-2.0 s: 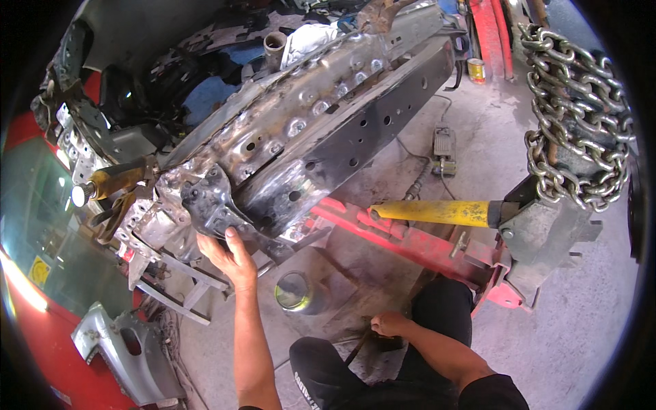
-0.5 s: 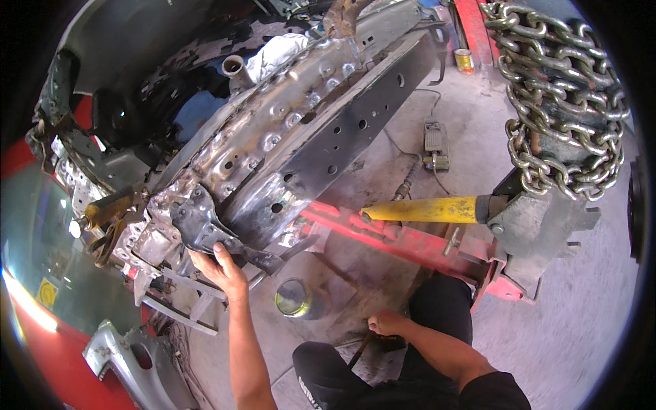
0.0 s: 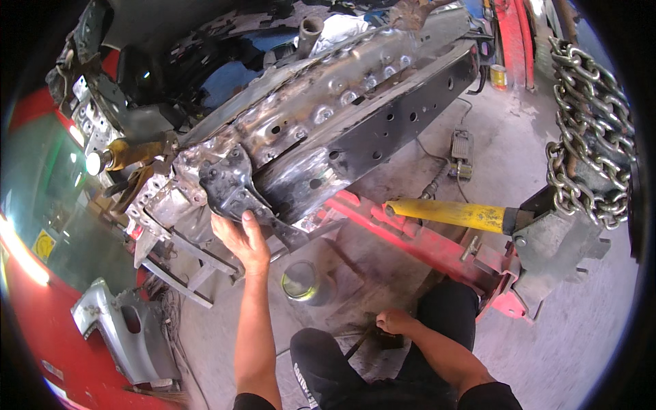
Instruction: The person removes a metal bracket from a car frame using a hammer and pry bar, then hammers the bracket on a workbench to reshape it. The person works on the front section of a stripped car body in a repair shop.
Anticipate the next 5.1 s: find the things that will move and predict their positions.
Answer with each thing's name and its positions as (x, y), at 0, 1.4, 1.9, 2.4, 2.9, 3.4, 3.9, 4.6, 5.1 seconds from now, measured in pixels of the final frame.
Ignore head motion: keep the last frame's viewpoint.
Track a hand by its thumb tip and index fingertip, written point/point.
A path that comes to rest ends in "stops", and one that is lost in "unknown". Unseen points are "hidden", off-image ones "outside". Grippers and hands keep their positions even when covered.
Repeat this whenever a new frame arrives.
dark metal bracket: (232, 188) (246, 186) (248, 187) (244, 189) (242, 188) (237, 191) (237, 192) (235, 191) (232, 190)
left hand: (247, 212)/(219, 199) (259, 209)/(237, 200) (255, 214)/(240, 208) (247, 212)/(228, 202) (247, 210)/(231, 205) (246, 207)/(224, 199) stops
right hand: (376, 325)/(380, 324) (361, 305)/(359, 301) (294, 237)/(302, 236) (289, 239)/(299, 241) (288, 239)/(300, 244) (288, 239)/(295, 240) (288, 238)/(296, 238) (288, 235)/(299, 239) (287, 238)/(300, 241)

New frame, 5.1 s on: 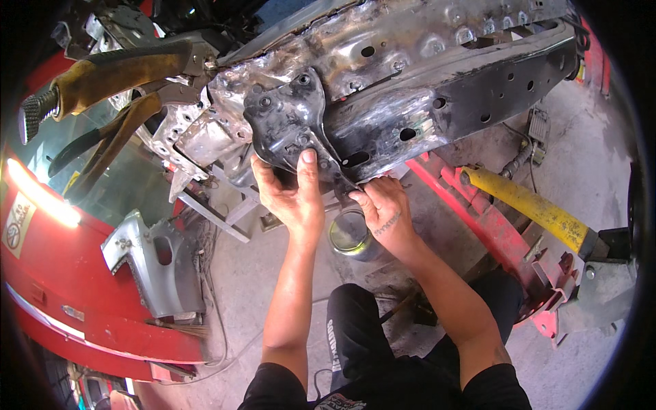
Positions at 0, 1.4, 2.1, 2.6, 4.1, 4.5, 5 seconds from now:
dark metal bracket: (289, 125) (256, 135) (263, 135) (276, 132) hidden hidden hidden
left hand: (307, 151)/(280, 139) (277, 161)/(243, 142) (266, 165)/(232, 157) (282, 156)/(257, 144) (324, 185)/(307, 167) (330, 225)/(306, 193) outside
right hand: (353, 193)/(367, 198) (367, 203)/(359, 168) (330, 189)/(324, 183) (330, 186)/(325, 182) (432, 393)/(440, 369) unknown

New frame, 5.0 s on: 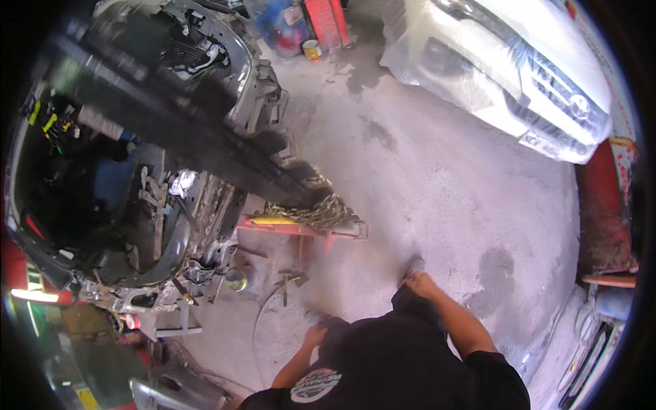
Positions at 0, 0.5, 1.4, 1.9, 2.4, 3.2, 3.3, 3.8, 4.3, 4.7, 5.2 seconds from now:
left hand: (325, 328)/(324, 328) (401, 218)/(399, 216) (271, 68)/(260, 69) (248, 77)/(227, 78) (248, 75)/(230, 83) (247, 73)/(238, 84) (247, 71)/(238, 83) (251, 77)/(237, 85) (251, 72)/(241, 83) (247, 72)/(238, 86) (252, 86)/(230, 91)
right hand: (407, 281)/(407, 278) (442, 200)/(438, 200) (386, 90)/(383, 95) (328, 75)/(324, 80) (279, 92)/(270, 97) (284, 97)/(273, 102) (283, 100)/(272, 104) (281, 91)/(274, 97) (282, 99)/(274, 104) (281, 101)/(274, 108) (295, 92)/(292, 103)

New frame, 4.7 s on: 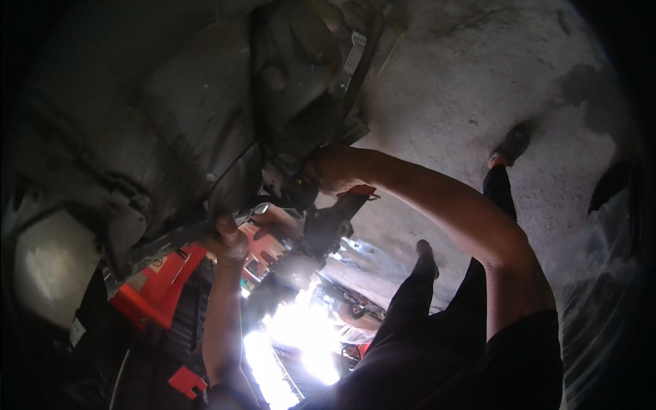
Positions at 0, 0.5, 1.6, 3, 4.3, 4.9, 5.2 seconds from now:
left hand: (219, 213)/(211, 189) (249, 172)/(194, 163) (385, 262)/(384, 256) (398, 263)/(401, 255) (388, 263)/(391, 256) (397, 282)/(401, 276) (395, 285)/(398, 279)
right hand: (326, 185)/(308, 179) (370, 187)/(365, 160) (483, 262)/(484, 250) (469, 253)/(468, 238) (465, 271)/(464, 260) (468, 238)/(465, 228) (449, 239)/(448, 231)

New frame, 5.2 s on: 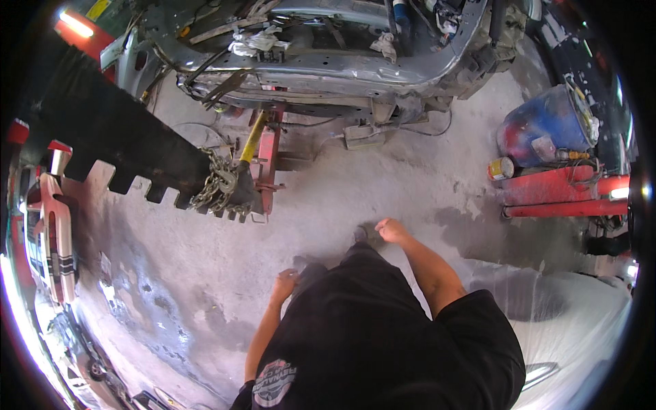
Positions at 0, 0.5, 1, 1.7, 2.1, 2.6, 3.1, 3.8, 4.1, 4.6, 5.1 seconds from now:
left hand: (297, 274)/(298, 273) (252, 292)/(254, 290) (228, 293)/(230, 292) (185, 279)/(189, 278) (164, 249)/(167, 249) (41, 231)/(41, 218) (40, 285)/(36, 278) (43, 291)/(38, 284) (43, 291)/(38, 284) (43, 288)/(38, 281) (42, 285)/(38, 278)
right hand: (381, 229)/(376, 228) (321, 248)/(319, 245) (279, 249)/(276, 248) (214, 228)/(213, 227) (225, 241)/(226, 239) (212, 250)/(215, 246) (209, 246)/(211, 244) (217, 246)/(218, 241) (213, 249)/(214, 248) (216, 246)/(218, 243) (221, 248)/(222, 246)

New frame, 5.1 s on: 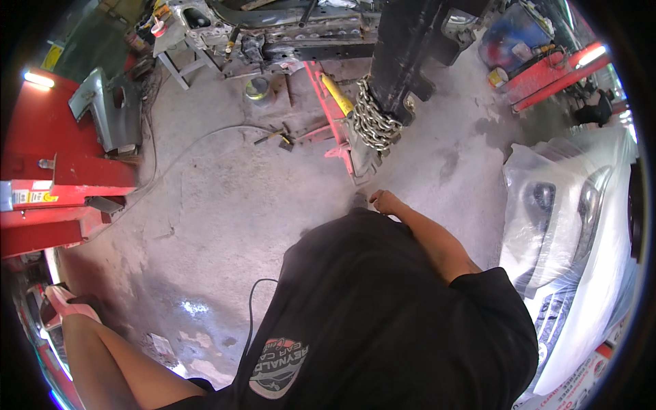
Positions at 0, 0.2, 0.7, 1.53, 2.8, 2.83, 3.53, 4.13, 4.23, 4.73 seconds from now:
left hand: outside outside (453, 368)/(528, 305) (511, 351)/(583, 277) (229, 203)/(231, 199) (227, 205)/(230, 203) (184, 147)/(189, 142) (194, 51)/(198, 41) (200, 35)/(202, 26) (203, 31)/(203, 24)
right hand: (372, 204)/(367, 204) (371, 203)/(367, 202) (367, 198)/(367, 194) (391, 190)/(384, 187) (264, 176)/(267, 175) (264, 174)/(266, 173) (218, 145)/(221, 148) (222, 148)/(222, 148) (231, 145)/(232, 145) (251, 127)/(255, 125)

